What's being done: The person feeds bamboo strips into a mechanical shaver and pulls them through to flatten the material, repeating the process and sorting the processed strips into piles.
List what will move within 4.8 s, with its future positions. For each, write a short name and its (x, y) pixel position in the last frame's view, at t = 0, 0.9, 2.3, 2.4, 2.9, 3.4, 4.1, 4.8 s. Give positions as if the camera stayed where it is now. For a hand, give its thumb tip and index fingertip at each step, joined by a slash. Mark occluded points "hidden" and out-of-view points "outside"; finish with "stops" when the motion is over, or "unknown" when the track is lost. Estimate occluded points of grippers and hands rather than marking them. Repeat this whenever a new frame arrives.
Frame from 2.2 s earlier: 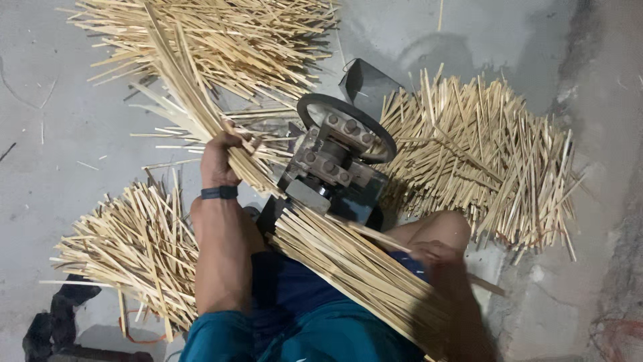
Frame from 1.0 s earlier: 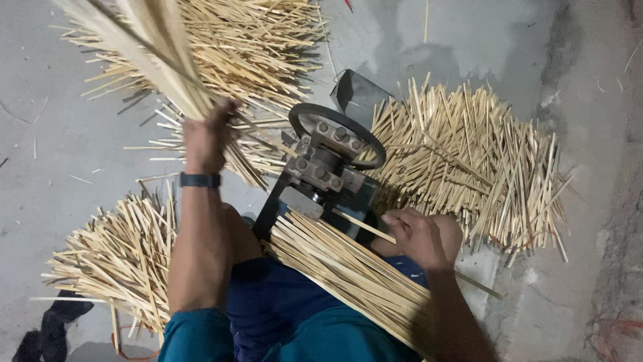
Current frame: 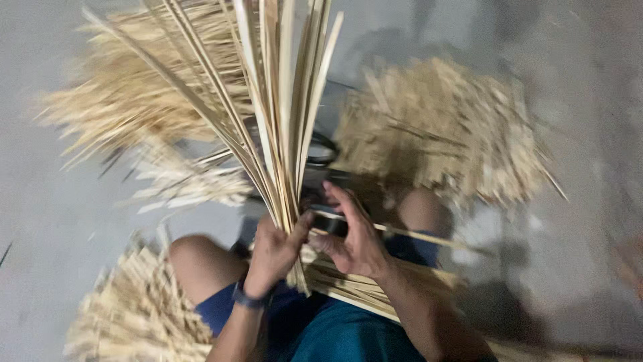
bundle of shaved bamboo strips: (276, 151) (495, 313) hidden hidden hidden hidden hidden hidden
bundle of unshaved bamboo strips: (377, 287) (326, 277) (383, 235) (382, 238) (382, 243) (377, 248) stops
thin bamboo strip: (412, 234) (412, 234) (412, 234) (405, 216) (422, 190) (348, 165) (206, 100) hidden
left hand: (312, 219)/(307, 210) (300, 253)/(313, 228) (357, 243)/(370, 214) (364, 241)/(376, 217) (354, 264)/(368, 221) (249, 126)/(256, 127) (212, 119)/(231, 115) (276, 165)/(272, 155)
right hand: (316, 229)/(323, 191) (491, 290)/(489, 290) (378, 248)/(391, 221) (388, 235)/(397, 217) (424, 197)/(421, 190) (390, 186)/(392, 171) (407, 240)/(412, 227) (427, 188)/(422, 187)

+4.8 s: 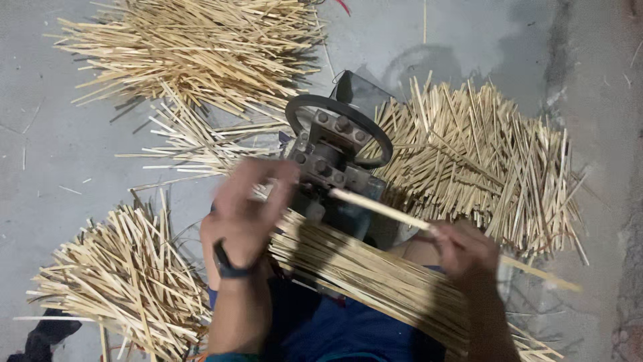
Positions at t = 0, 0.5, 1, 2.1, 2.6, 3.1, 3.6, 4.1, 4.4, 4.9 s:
bundle of shaved bamboo strips: hidden hidden (189, 116) (169, 112) (161, 113) (191, 116) (231, 118) (209, 116) (180, 117) (184, 106)
thin bamboo strip: (447, 234) (358, 193) (210, 122) hidden hidden hidden hidden hidden hidden hidden
thin bamboo strip: hidden hidden hidden (401, 218) (198, 118) hidden hidden hidden hidden hidden
thin bamboo strip: hidden hidden hidden hidden (405, 254) (447, 236) (367, 195) (199, 107) hidden hidden
left hand: (285, 185)/(283, 175) (252, 136)/(259, 138) (254, 126)/(260, 118) (214, 128)/(222, 134) (199, 116)/(212, 112) (233, 124)/(239, 130) (271, 133)/(268, 138) (252, 133)/(253, 138) (206, 133)/(200, 138) (205, 132)/(222, 132)
right hand: (434, 226)/(429, 223) (389, 209)/(390, 205) (398, 263)/(397, 260) (408, 227)/(411, 216) (411, 257)/(411, 260) (462, 235)/(463, 240) (426, 225)/(428, 224) (398, 279)/(401, 271) (409, 276)/(411, 261) (450, 257)/(450, 253)

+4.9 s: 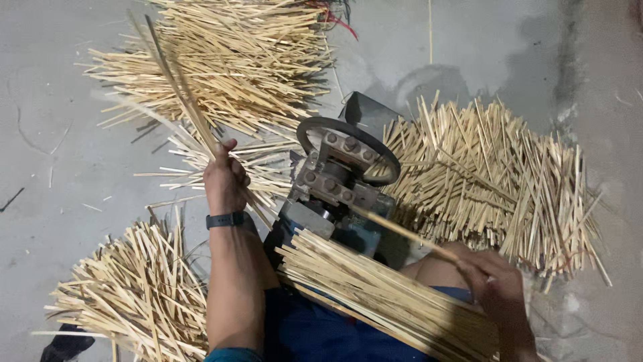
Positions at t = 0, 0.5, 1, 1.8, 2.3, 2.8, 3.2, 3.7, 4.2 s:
bundle of shaved bamboo strips: (199, 121) (228, 132) (196, 129) (187, 125) (229, 132) (160, 136) (244, 137) (200, 126) (211, 127)
thin bamboo strip: (447, 254) (360, 205) (204, 138) hidden hidden hidden hidden hidden hidden
thin bamboo strip: hidden hidden hidden (459, 251) (327, 185) hidden hidden hidden hidden
thin bamboo strip: hidden hidden hidden hidden hidden (453, 250) (385, 211) (216, 133) hidden
thin bamboo strip: hidden hidden hidden hidden hidden hidden hidden (430, 270) (461, 258)
left hand: (218, 145)/(234, 144) (266, 149)/(272, 157) (226, 141)/(239, 143) (216, 139)/(236, 139) (260, 146)/(261, 148) (186, 140)/(200, 143) (273, 145)/(275, 151) (222, 133)/(240, 138) (234, 133)/(249, 141)
right hand: (460, 264)/(460, 260) (424, 241)/(424, 227) (417, 287)/(417, 281) (479, 266)/(480, 260) (429, 247)/(424, 230) (465, 257)/(465, 257) (434, 241)/(436, 232) (443, 278)/(439, 271) (478, 264)/(476, 264)

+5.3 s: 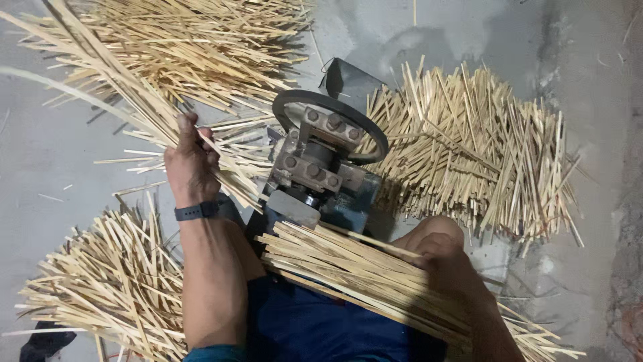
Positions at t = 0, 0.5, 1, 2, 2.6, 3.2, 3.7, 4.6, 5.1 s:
bundle of shaved bamboo strips: (146, 106) (174, 101) (203, 104) (207, 108) (137, 113) (173, 111) (219, 127) (132, 118) (180, 109)
thin bamboo strip: (412, 254) (434, 220) (185, 96) hidden hidden hidden hidden hidden hidden
thin bamboo strip: hidden hidden hidden hidden (435, 242) (450, 233) (307, 167) hidden hidden
thin bamboo strip: hidden hidden hidden hidden hidden hidden hidden (411, 258) (428, 220)
left hand: (180, 117)/(197, 120) (208, 113)/(216, 124) (228, 113)/(241, 122) (232, 119)/(244, 128) (163, 122)/(188, 128) (215, 122)/(216, 128) (251, 131)/(244, 135) (153, 114)/(162, 118) (219, 122)/(219, 137)
right hand: (417, 261)/(417, 259) (433, 226)/(433, 218) (407, 261)/(407, 259) (413, 240)/(413, 237) (470, 253)/(465, 244) (484, 252)/(484, 244) (426, 237)/(425, 225) (432, 263)/(429, 254) (434, 222)/(434, 219)

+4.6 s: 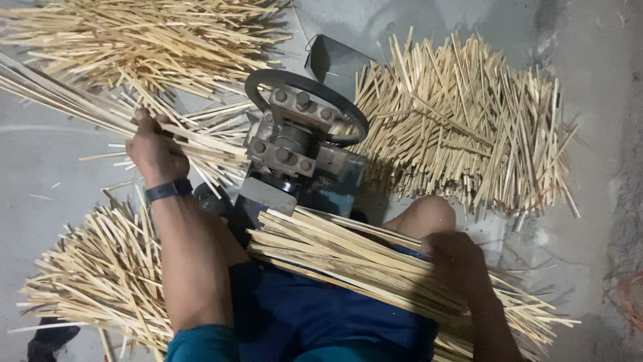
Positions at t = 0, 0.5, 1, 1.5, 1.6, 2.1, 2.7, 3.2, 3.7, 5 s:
bundle of shaved bamboo strips: (116, 116) (162, 104) (189, 108) (122, 105) (121, 101) (136, 114) (317, 146) (118, 116) (179, 105) (98, 112)
thin bamboo strip: (412, 244) (426, 206) (183, 97) (170, 115) (170, 113) hidden hidden hidden hidden hidden
thin bamboo strip: hidden hidden hidden (408, 242) (408, 242) (408, 242) (408, 242) (436, 208) (247, 137) hidden
left hand: (137, 111)/(147, 114) (204, 115)/(206, 131) (237, 127)/(217, 123) (171, 123)/(171, 120) (179, 121)/(179, 122) (180, 113)/(187, 134) (327, 197)/(341, 190) (168, 131)/(169, 134) (218, 115)/(223, 119) (170, 130)/(174, 133)
right hand: (433, 249)/(430, 240) (433, 208)/(433, 206) (398, 242)/(403, 238) (432, 212)/(431, 206) (427, 203)/(429, 201) (452, 206)/(454, 200) (393, 195)/(393, 186) (428, 206)/(426, 199) (391, 208)/(391, 201) (434, 212)/(439, 199)

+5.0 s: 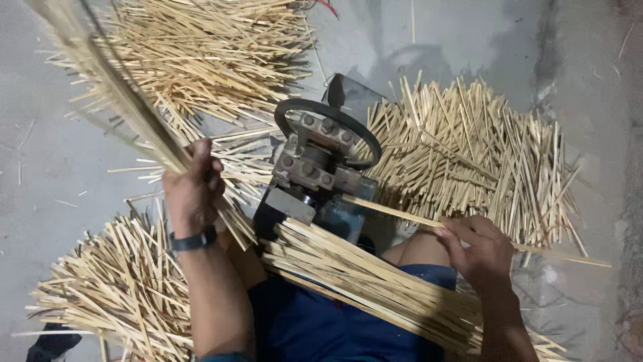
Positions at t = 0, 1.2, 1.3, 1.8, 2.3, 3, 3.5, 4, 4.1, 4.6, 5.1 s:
bundle of shaved bamboo strips: (151, 126) (226, 126) (223, 125) (152, 127) (229, 133) (177, 132) (205, 129) (222, 126) (217, 127) (179, 128) (222, 123)
thin bamboo strip: hidden hidden hidden (439, 240) (309, 177) hidden hidden hidden hidden hidden hidden
thin bamboo strip: hidden hidden hidden hidden hidden (442, 242) (422, 226) (257, 144) (195, 111) hidden hidden
thin bamboo strip: hidden hidden hidden hidden hidden hidden hidden hidden hidden (439, 233) (290, 165)
left hand: (206, 144)/(208, 147) (258, 140)/(260, 143) (258, 148)/(253, 139) (197, 147)/(190, 142) (260, 145)/(264, 152) (214, 133)/(217, 144) (240, 140)/(241, 147) (255, 135)/(257, 139) (245, 132)/(253, 139) (214, 132)/(217, 139) (252, 134)/(254, 140)
right hand: (438, 231)/(443, 219) (401, 279)/(402, 274) (404, 278)/(407, 271) (437, 243)/(438, 238) (401, 230)/(403, 218) (452, 248)/(455, 255) (442, 238)/(444, 235) (401, 247)/(400, 240) (404, 255)/(402, 249) (453, 240)/(451, 245) (414, 239)/(414, 227)

